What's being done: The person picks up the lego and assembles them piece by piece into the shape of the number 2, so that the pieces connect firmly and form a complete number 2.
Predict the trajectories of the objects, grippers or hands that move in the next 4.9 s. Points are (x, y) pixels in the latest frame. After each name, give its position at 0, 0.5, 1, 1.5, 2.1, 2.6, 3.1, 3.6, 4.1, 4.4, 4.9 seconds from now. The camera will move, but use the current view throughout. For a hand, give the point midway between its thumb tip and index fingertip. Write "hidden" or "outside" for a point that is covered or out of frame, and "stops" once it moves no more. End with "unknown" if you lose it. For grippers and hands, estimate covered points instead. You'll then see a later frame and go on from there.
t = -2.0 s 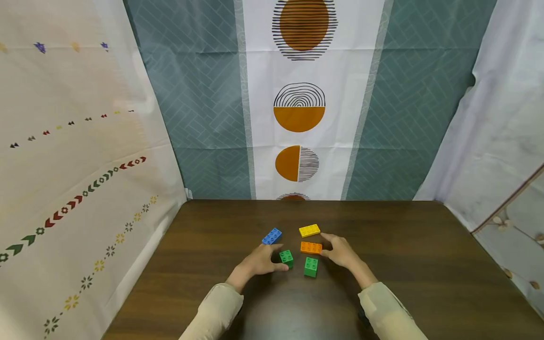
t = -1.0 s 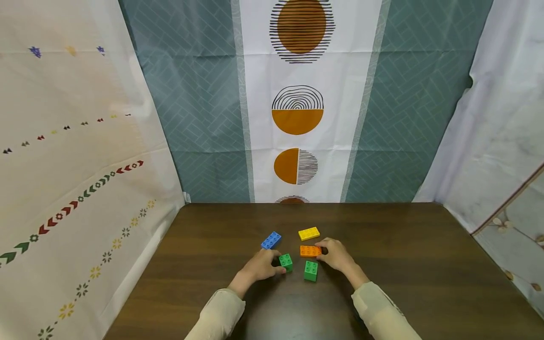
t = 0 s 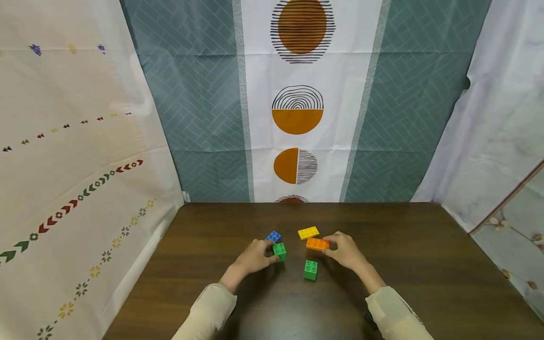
orange rectangular lego brick: (318, 244) (316, 243) (313, 254) (308, 277) (305, 295) (302, 299) (302, 300) (304, 300) stops
green square lego brick: (280, 251) (277, 250) (273, 259) (273, 270) (279, 283) (279, 285) (286, 288) (292, 294) (294, 295) stops
left hand: (276, 255) (272, 252) (269, 260) (271, 273) (277, 288) (278, 289) (284, 293) (290, 298) (291, 301) stops
right hand: (321, 247) (319, 245) (317, 257) (312, 280) (308, 298) (306, 301) stops

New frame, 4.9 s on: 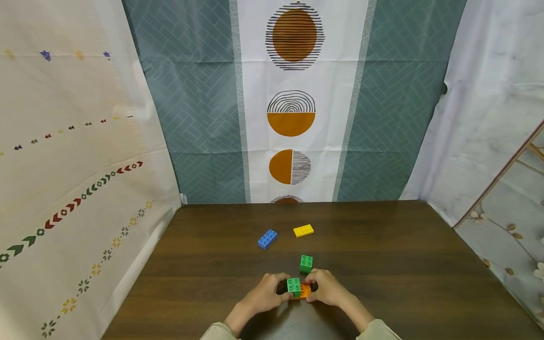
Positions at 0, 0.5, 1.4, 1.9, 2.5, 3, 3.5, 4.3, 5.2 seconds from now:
left hand: (292, 291) (291, 287) (292, 292) (290, 291) (291, 292) (290, 291) (290, 292) (283, 285) (255, 239)

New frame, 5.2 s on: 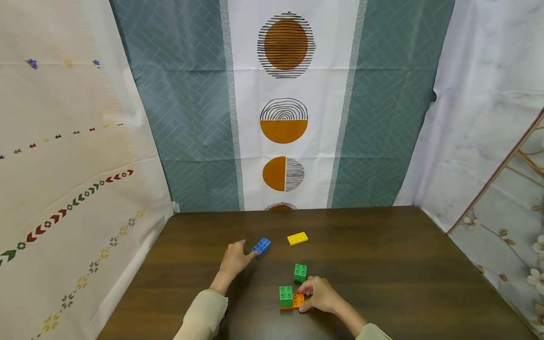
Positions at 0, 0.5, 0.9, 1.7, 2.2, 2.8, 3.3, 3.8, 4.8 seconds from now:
blue rectangular lego brick: (261, 246) (261, 247) (261, 247) (262, 247) (263, 247) (266, 249) (273, 252) (280, 270) (288, 286)
left hand: (248, 248) (255, 254) (256, 256) (259, 256) (258, 255) (260, 253) (267, 256) (274, 273) (283, 291)

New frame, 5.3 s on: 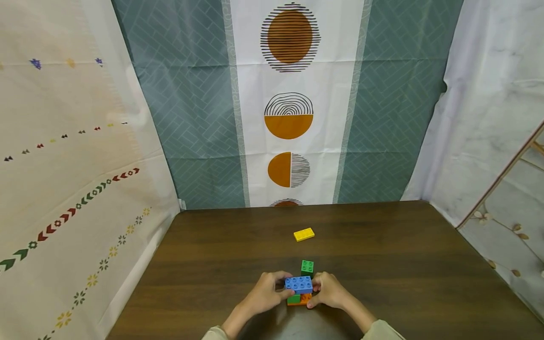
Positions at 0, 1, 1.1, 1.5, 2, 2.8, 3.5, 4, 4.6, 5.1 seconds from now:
right hand: (305, 300) (306, 300) (306, 300) (306, 301) (305, 300) (307, 298) (322, 256) (319, 230) (306, 253) (303, 265)

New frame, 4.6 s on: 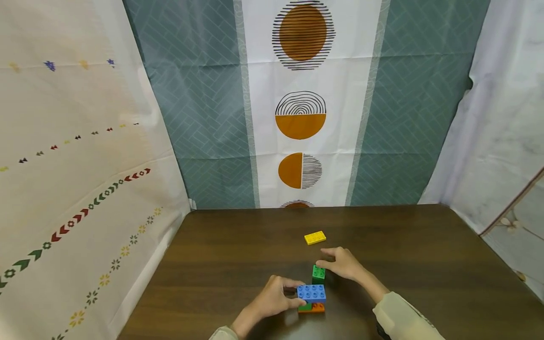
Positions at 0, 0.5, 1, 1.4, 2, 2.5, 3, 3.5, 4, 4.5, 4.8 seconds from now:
green square lego brick: (319, 274) (319, 274) (318, 273) (319, 273) (321, 265) (322, 271) (319, 284) stops
right hand: (317, 258) (314, 271) (314, 275) (318, 277) (320, 270) (320, 274) (315, 286) (314, 288) stops

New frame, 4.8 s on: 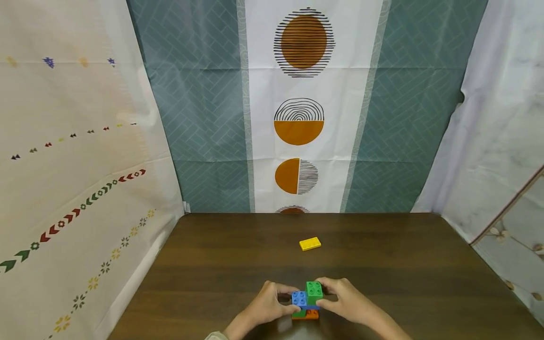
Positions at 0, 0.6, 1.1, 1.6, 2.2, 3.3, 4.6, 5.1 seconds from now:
right hand: (310, 296) (310, 297) (311, 297) (311, 297) (312, 289) (316, 243) stops

